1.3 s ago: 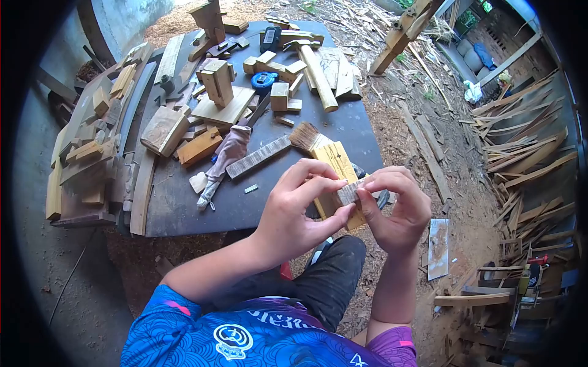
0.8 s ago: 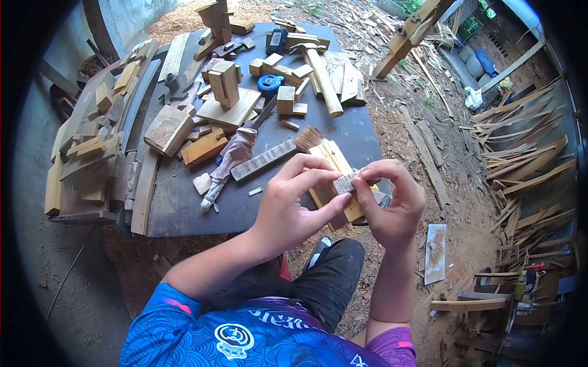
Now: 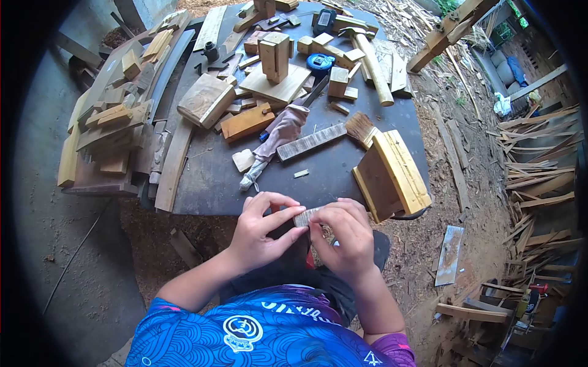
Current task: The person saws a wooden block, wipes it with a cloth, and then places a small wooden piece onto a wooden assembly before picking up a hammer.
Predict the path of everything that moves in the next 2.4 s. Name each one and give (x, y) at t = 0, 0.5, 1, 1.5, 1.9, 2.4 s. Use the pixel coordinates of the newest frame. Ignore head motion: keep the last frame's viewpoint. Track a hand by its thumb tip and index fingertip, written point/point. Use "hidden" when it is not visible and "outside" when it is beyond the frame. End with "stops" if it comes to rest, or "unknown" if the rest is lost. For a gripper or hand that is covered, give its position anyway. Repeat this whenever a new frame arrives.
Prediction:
short strip of metal staples: (308, 217) (307, 204) (318, 198) (321, 203) stops
claw hammer with wooden handle: (371, 64) (371, 64) (371, 64) (371, 64) (367, 53) (483, 46)
left hand: (300, 231)/(302, 210) (300, 216)/(303, 196) (306, 209)/(314, 183) (303, 208)/(310, 191) (306, 211)/(310, 198) (304, 209)/(306, 199)
right hand: (312, 223)/(315, 220) (310, 207)/(314, 205) (314, 209)/(316, 202) (404, 81)/(406, 73) (363, 80)/(376, 75) (486, 103)/(461, 70)

